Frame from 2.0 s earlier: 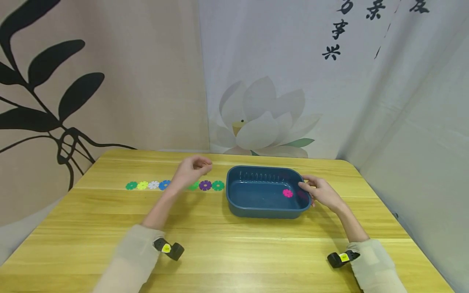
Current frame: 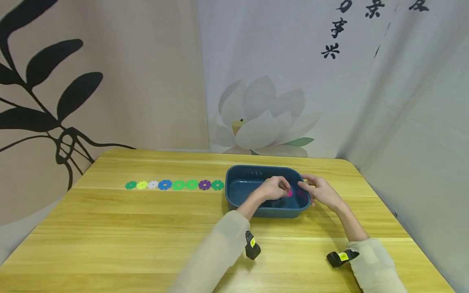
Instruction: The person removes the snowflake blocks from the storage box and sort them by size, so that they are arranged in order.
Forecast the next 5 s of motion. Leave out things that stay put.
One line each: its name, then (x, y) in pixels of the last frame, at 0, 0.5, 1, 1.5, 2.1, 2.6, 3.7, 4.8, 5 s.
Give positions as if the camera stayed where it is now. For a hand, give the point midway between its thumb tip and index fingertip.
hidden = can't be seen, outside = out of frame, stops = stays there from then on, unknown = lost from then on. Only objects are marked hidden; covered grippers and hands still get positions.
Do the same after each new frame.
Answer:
pink snowflake block: (288, 193) (283, 199) (281, 199) (281, 200) (286, 193) (279, 190) (229, 172) (165, 172) (152, 174)
left hand: (284, 192) (281, 196) (278, 199) (277, 200) (281, 191) (275, 187) (226, 170) (159, 170) (147, 171)

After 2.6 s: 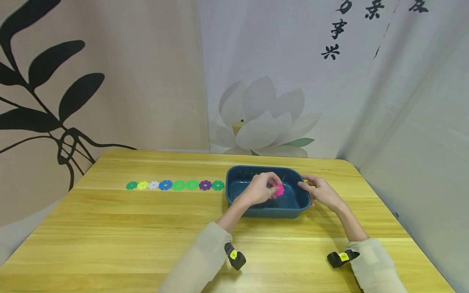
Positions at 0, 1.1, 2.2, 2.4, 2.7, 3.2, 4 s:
pink snowflake block: (279, 190) (230, 172) (165, 173) (152, 174) (135, 177) (116, 184) (120, 184)
left hand: (275, 187) (227, 170) (160, 170) (147, 171) (130, 174) (111, 181) (115, 181)

